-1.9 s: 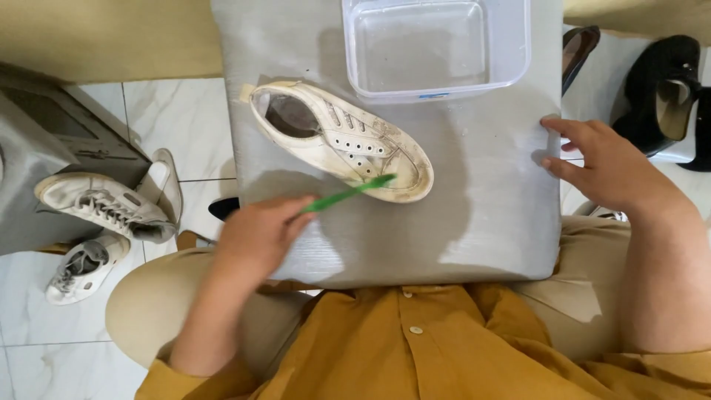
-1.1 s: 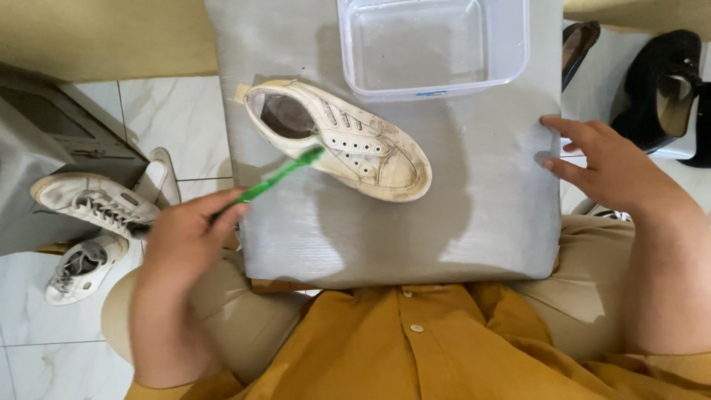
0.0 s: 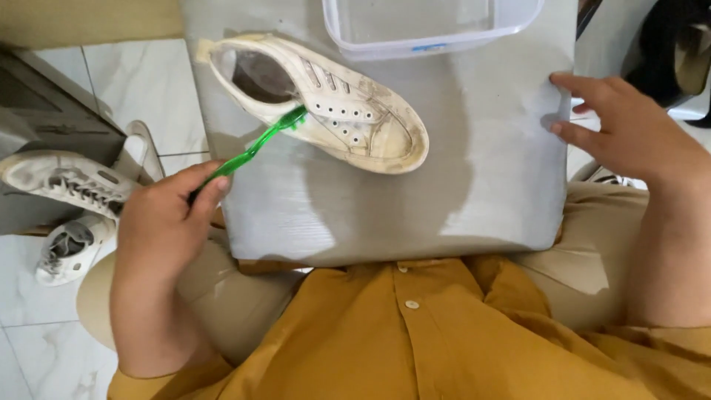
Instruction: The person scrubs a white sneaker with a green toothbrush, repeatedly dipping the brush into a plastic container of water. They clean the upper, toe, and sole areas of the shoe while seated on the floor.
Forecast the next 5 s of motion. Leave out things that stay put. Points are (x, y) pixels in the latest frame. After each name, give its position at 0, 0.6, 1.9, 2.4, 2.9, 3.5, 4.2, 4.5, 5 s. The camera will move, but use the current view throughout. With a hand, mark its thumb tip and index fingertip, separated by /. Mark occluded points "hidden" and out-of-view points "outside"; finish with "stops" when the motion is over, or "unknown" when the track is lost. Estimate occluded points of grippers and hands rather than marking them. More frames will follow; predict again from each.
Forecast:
green toothbrush: (250, 152) (260, 159) (337, 174) (319, 170) (280, 159) (320, 166) (340, 168) (262, 147) (264, 149)
left hand: (219, 181)/(225, 166) (230, 186)/(236, 172) (305, 200)/(307, 183) (291, 197)/(293, 178) (253, 188)/(254, 164) (292, 191)/(297, 174) (303, 195)/(308, 175) (236, 182)/(232, 158) (236, 178)/(234, 156)
right hand: (555, 126)/(556, 78) (549, 122)/(538, 92) (549, 123)/(549, 80) stops

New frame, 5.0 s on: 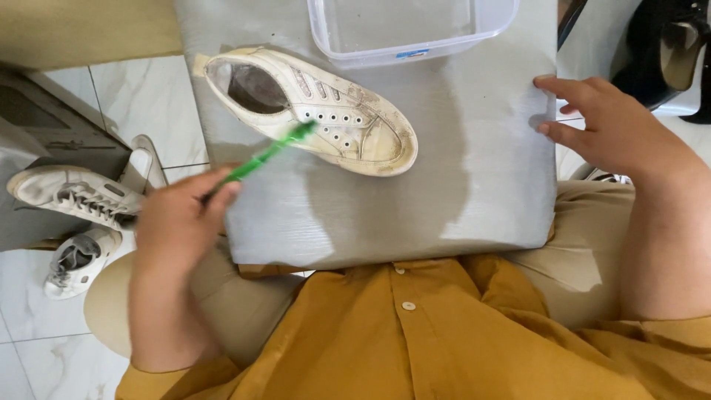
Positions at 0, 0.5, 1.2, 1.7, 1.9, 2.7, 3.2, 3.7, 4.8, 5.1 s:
green toothbrush: (262, 159) (266, 157) (335, 162) (346, 168) (319, 146) (280, 132) (271, 129) (282, 129) (277, 114) (301, 126)
left hand: (236, 186)/(234, 166) (238, 185)/(240, 168) (306, 190)/(311, 172) (320, 197)/(325, 179) (288, 176)/(294, 160) (252, 157)/(253, 146) (228, 155)/(238, 136) (249, 150)/(256, 135) (247, 142)/(253, 127) (271, 156)/(273, 141)
right hand: (545, 127)/(537, 84) (549, 126)/(543, 89) (559, 128)/(559, 80) (550, 134)/(563, 82) (550, 134)/(563, 81) (554, 94)/(571, 38) (548, 89)/(560, 39) (550, 88)/(560, 41) (554, 89)/(559, 57) (556, 89)/(557, 62)

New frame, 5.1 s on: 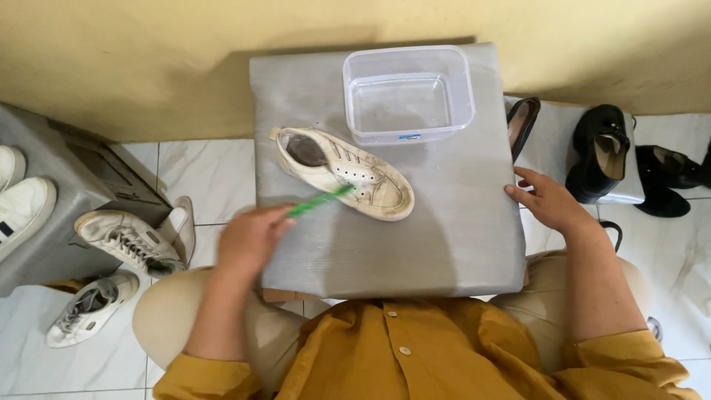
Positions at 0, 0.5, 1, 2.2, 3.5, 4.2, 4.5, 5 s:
green toothbrush: (318, 201) (308, 197) (310, 198) (308, 178) (354, 206) (327, 185) (348, 204) (308, 177)
left hand: (292, 220)/(294, 211) (286, 214)/(291, 203) (287, 218)/(289, 205) (285, 206)/(287, 194) (329, 227)/(329, 215) (301, 207)/(300, 198) (320, 225)/(321, 212) (283, 205)/(283, 192)

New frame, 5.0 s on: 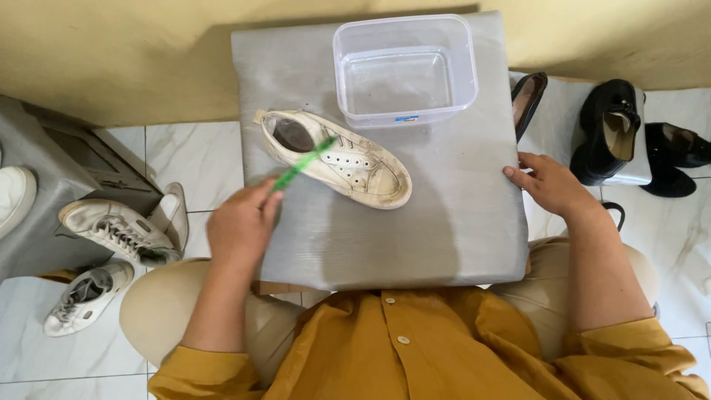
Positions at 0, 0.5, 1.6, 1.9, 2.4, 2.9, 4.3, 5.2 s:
green toothbrush: (302, 164) (284, 160) (297, 162) (356, 201) (350, 197) (345, 191) (297, 165) (362, 205)
left hand: (277, 195)/(276, 181) (260, 188)/(260, 174) (269, 190)/(270, 177) (328, 223)/(330, 207) (322, 221)/(324, 204) (315, 213)/(317, 202) (281, 197)/(277, 183) (335, 226)/(339, 214)

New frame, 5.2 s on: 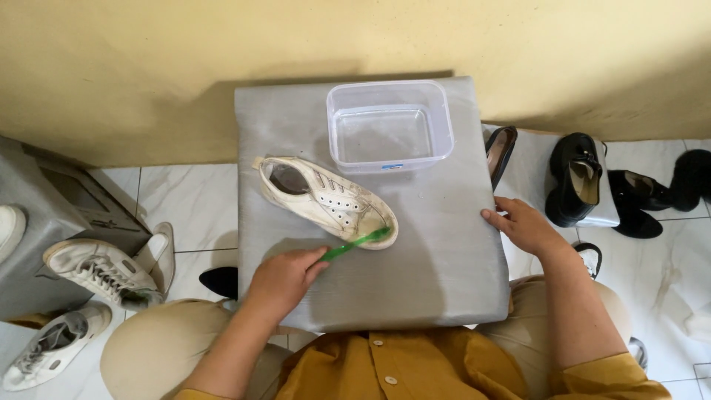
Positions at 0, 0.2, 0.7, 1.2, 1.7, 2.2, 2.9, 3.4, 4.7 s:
green toothbrush: (351, 244) (292, 202) (305, 211) (338, 236) (347, 244) (338, 237) (350, 236) (386, 251) (434, 200)
dirty white laceless sneaker: (328, 201) (328, 201) (328, 201) (328, 201) (328, 201) (328, 201) (328, 201) (328, 201) (355, 222)
left hand: (325, 265)/(330, 253) (273, 232)/(267, 221) (281, 242)/(277, 228) (310, 260)/(311, 246) (320, 267)/(321, 251) (312, 258)/(316, 251) (329, 260)/(329, 249) (371, 285)/(369, 277) unknown
right hand: (479, 208)/(492, 202) (477, 208)/(489, 201) (479, 209)/(491, 201) (480, 210)/(489, 204) (484, 211)/(486, 207) (486, 210)/(487, 206) (484, 223)/(481, 212) (380, 267)/(368, 252) (433, 223)/(422, 204)

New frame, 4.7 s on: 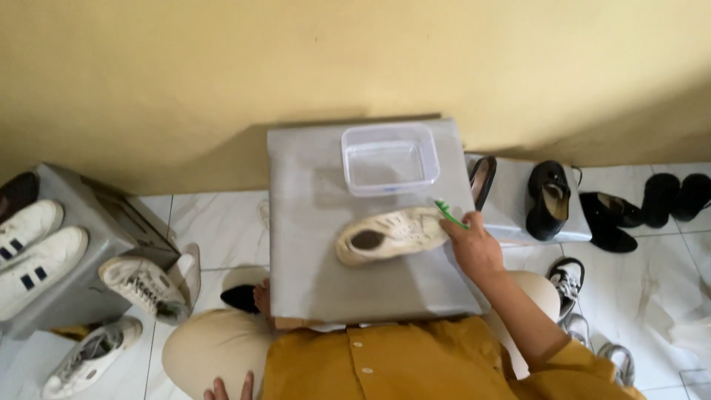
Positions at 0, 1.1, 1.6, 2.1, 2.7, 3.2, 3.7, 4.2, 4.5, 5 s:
green toothbrush: (453, 219) (437, 247) (443, 240) (460, 255) (432, 251) (448, 234) (491, 240) (501, 239) (501, 223) (506, 203)
dirty white laceless sneaker: (394, 234) (428, 205) stops
gray covered table: (372, 217) (372, 217) (372, 217) (372, 217) (372, 217) (372, 217) (389, 196) (380, 200) (382, 195) (386, 195)
right hand: (453, 239)/(442, 223) (452, 260)/(442, 237) (456, 262)/(450, 243) (475, 279)/(468, 255) (453, 281)/(443, 254) (465, 265)/(456, 240) (474, 265)/(496, 250) (481, 262)/(490, 260) (485, 243)/(492, 248) (495, 227)/(502, 231)

